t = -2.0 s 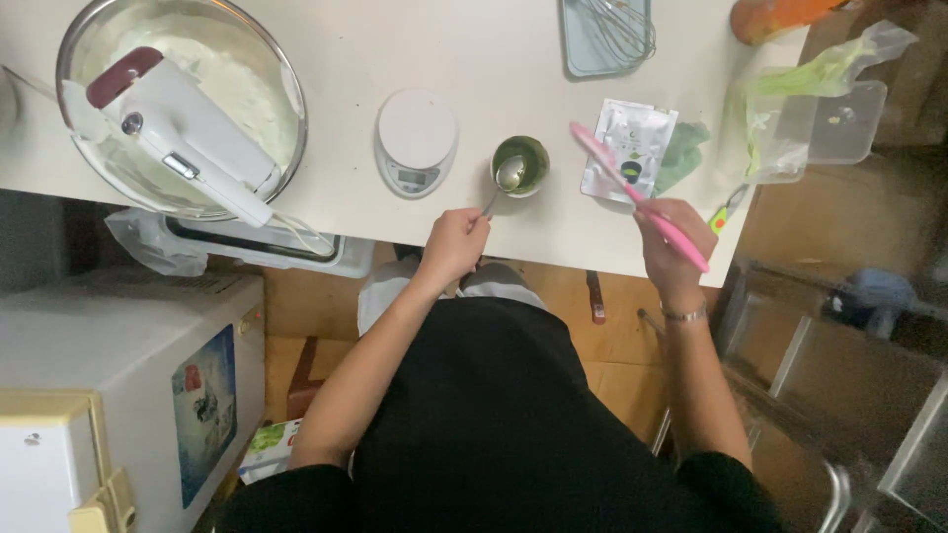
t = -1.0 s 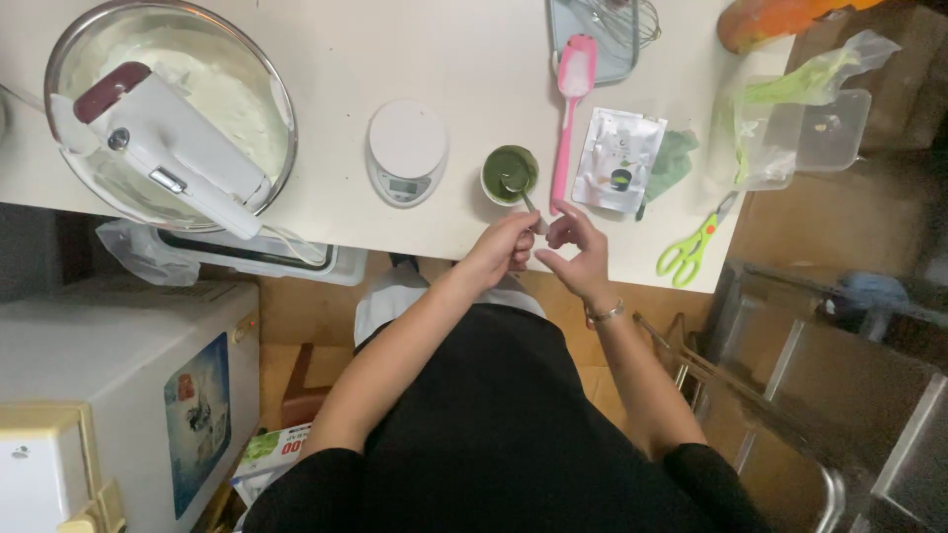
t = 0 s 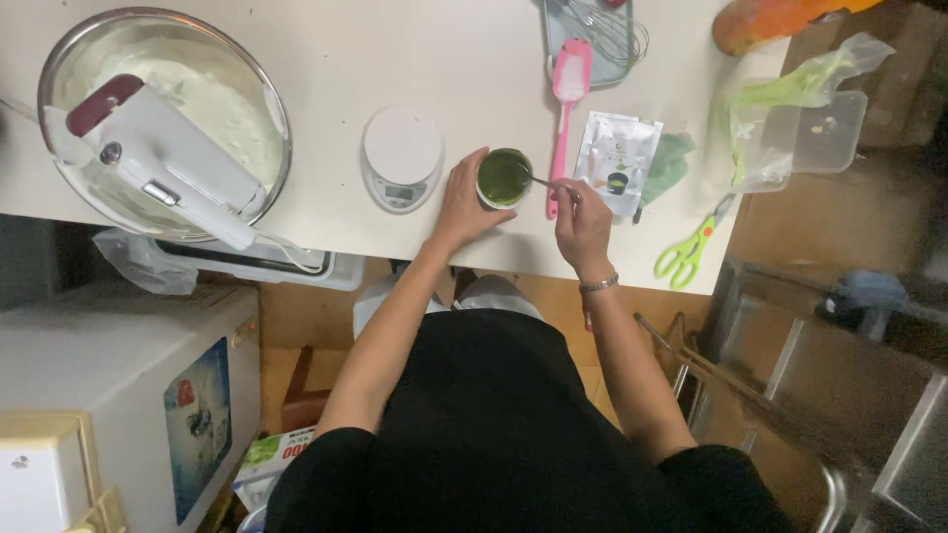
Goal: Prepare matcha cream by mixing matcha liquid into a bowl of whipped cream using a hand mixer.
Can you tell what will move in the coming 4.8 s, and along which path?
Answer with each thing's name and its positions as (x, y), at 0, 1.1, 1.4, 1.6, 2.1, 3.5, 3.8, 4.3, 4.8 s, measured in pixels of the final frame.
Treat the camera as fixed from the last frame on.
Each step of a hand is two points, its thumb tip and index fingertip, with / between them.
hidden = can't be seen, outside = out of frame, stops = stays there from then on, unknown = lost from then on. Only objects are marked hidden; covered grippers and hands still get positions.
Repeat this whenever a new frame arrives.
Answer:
white cup of matcha: (504, 178) (480, 176) (403, 183) (290, 207) outside outside outside outside outside
metal spoon: (539, 181) (523, 177) (469, 190) (397, 172) (127, 252) outside outside outside outside
left hand: (512, 215)/(483, 147) (496, 209)/(462, 142) (445, 218)/(381, 135) (375, 239)/(269, 144) (162, 325)/outside (75, 279)/outside (43, 270)/outside outside outside
right hand: (560, 188)/(556, 184) (543, 192)/(538, 187) (518, 202)/(503, 204) (457, 180)/(430, 189) (185, 227)/(139, 252) outside outside outside outside

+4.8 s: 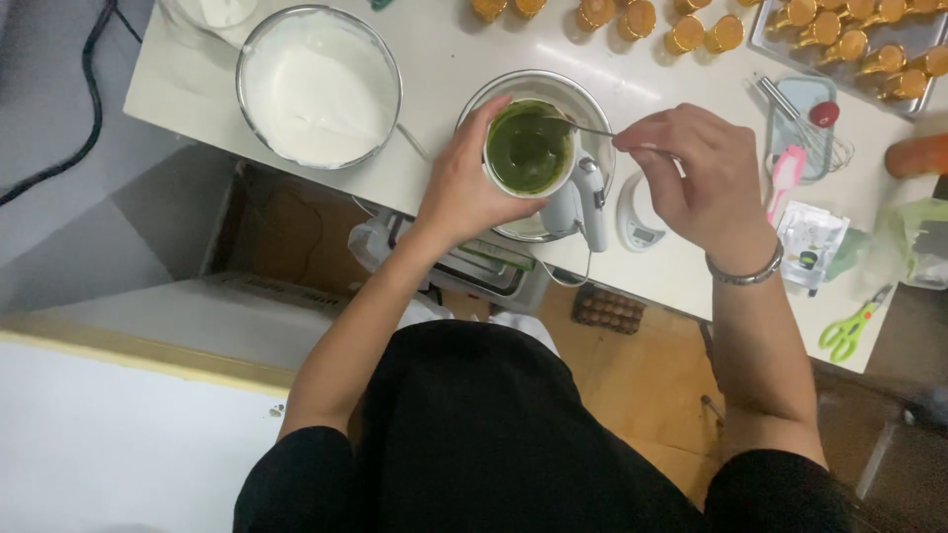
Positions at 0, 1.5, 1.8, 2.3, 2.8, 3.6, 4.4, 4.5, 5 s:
white cup of matcha: (530, 148) (532, 143) (534, 153) (536, 155) (539, 159) (544, 159) (547, 149) stops
metal spoon: (600, 132) (573, 112) (576, 127) (590, 118) (599, 140) (603, 131) (625, 153) (628, 146) (634, 160)
left hand: (542, 199)/(506, 94) (540, 198)/(511, 86) (537, 212)/(527, 95) (536, 213)/(532, 97) (535, 223)/(543, 101) (538, 222)/(544, 103) (549, 210)/(542, 95) stops
right hand: (636, 145)/(632, 145) (598, 122)/(590, 123) (611, 138)/(597, 137) (617, 129)/(610, 131) (643, 149)/(633, 151) (636, 146)/(630, 142) (671, 140)/(657, 147) (680, 140)/(663, 145) (701, 135)/(678, 150)

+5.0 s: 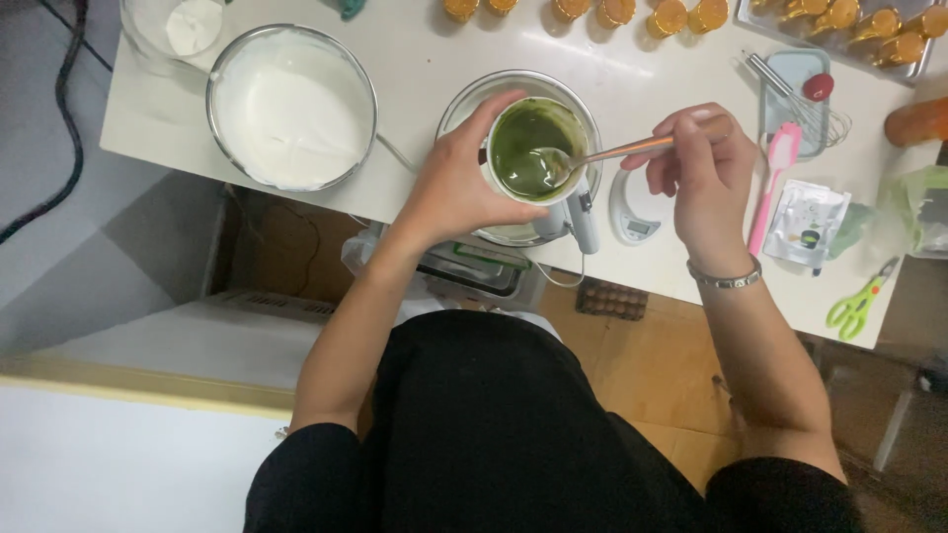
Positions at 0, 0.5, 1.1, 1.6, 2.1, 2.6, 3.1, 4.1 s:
white cup of matcha: (535, 150) (539, 149) (538, 145) (537, 144) (531, 132) (522, 118) (533, 121) (529, 134)
metal spoon: (622, 150) (633, 129) (648, 139) (667, 141) (683, 151) (660, 227) (769, 128) (616, 91)
left hand: (541, 210)/(523, 91) (542, 214)/(525, 89) (543, 211)/(521, 86) (544, 210)/(523, 81) (539, 203)/(517, 67) (524, 192)/(511, 52) (541, 193)/(521, 57) (545, 197)/(507, 71)
right hand: (689, 118)/(667, 135) (705, 144)/(684, 151) (732, 136)/(705, 146) (750, 174)/(726, 166) (739, 184)/(727, 187) (708, 256)/(683, 264) (938, 159)/(864, 154) (644, 34)/(655, 57)

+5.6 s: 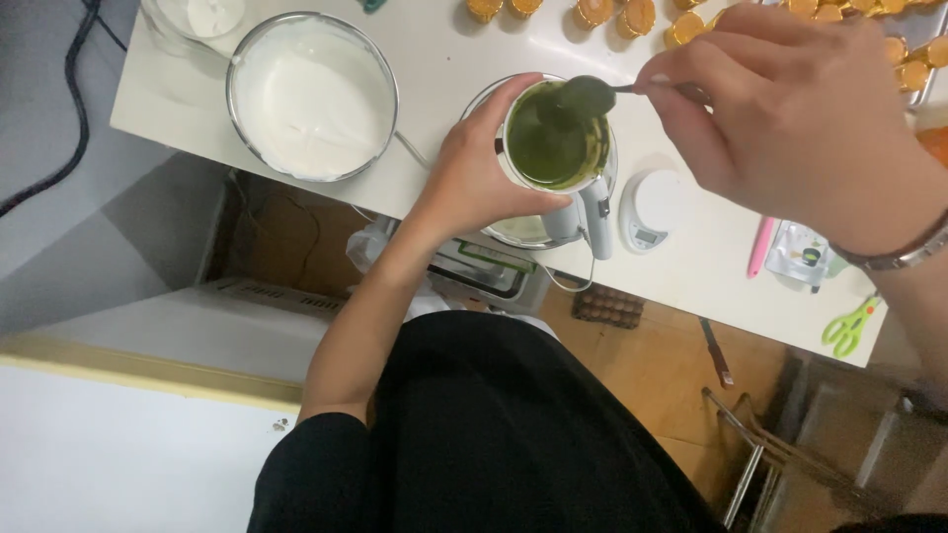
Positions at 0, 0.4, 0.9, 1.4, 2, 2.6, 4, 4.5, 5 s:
white cup of matcha: (555, 136) (562, 145) (563, 147) (569, 153) (568, 155) stops
metal spoon: (634, 89) (604, 104) (619, 97) (615, 110) (661, 93) (625, 107) (648, 129) (609, 172) (642, 116)
left hand: (564, 199)/(541, 75) (564, 209)/(554, 82) (564, 213)/(556, 88) (567, 220)/(567, 92) (567, 219)/(566, 94) (567, 226)/(569, 98) (560, 221)/(564, 95) stops
right hand: (655, 98)/(664, 94) (653, 115)/(634, 114) (644, 121)/(649, 116) (648, 127)/(642, 119) (684, 74)/(688, 84) (661, 122)/(649, 122) (664, 127)/(669, 127) (651, 192)/(638, 178) (660, 116)/(668, 117)

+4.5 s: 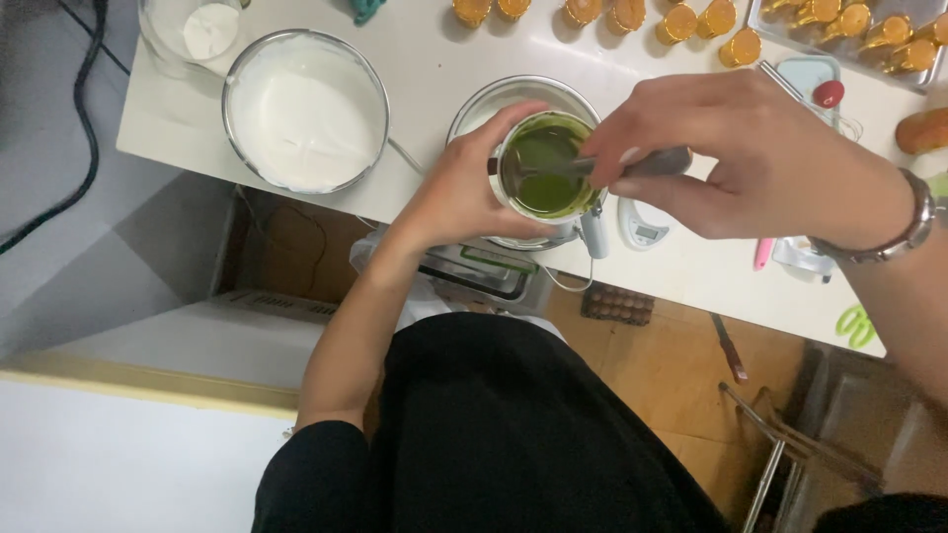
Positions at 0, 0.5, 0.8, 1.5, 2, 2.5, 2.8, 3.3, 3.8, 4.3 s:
metal spoon: (584, 166) (612, 108) (628, 135) (581, 126) (626, 141) (596, 96) (601, 86) (596, 91) (602, 83) (587, 114)
right hand: (626, 183)/(611, 169) (630, 108)/(637, 108) (647, 113)/(661, 104) (614, 142)/(600, 134) (659, 95)/(661, 99) (624, 99)/(627, 88) (621, 93)/(622, 80) (621, 85)/(619, 84) (622, 77)/(619, 67) (619, 115)/(612, 109)

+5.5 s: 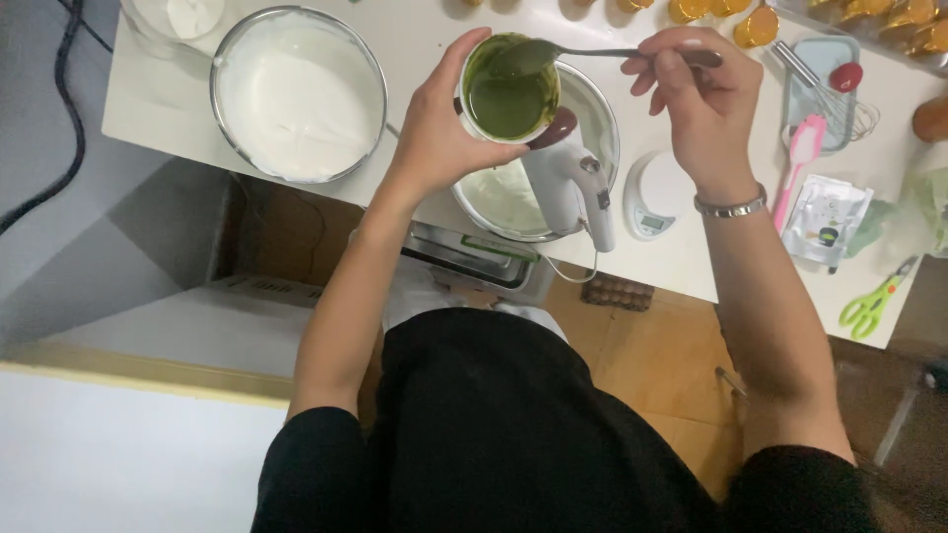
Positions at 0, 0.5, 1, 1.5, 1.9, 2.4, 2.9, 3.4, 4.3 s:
white cup of matcha: (508, 89) (479, 73) (475, 74) (473, 74) (482, 73) (486, 74) (470, 75) (490, 74) (478, 75)
metal spoon: (604, 52) (545, 61) (571, 62) (596, 77) (570, 51) (550, 75) (592, 87) (569, 58) (602, 88)
left hand: (521, 148)/(487, 31) (495, 117)/(458, 25) (490, 118)/(453, 32) (487, 113)/(452, 31) (495, 112)/(463, 29) (501, 113)/(469, 31) (482, 115)/(451, 31) (500, 112)/(475, 29) (488, 116)/(459, 31)
right hand: (661, 53)/(645, 58) (579, 38)/(568, 45) (616, 38)/(605, 48) (637, 72)/(628, 75) (613, 46)/(602, 49) (589, 56)/(578, 64) (631, 81)/(621, 84) (613, 57)/(600, 60) (642, 86)/(631, 89)

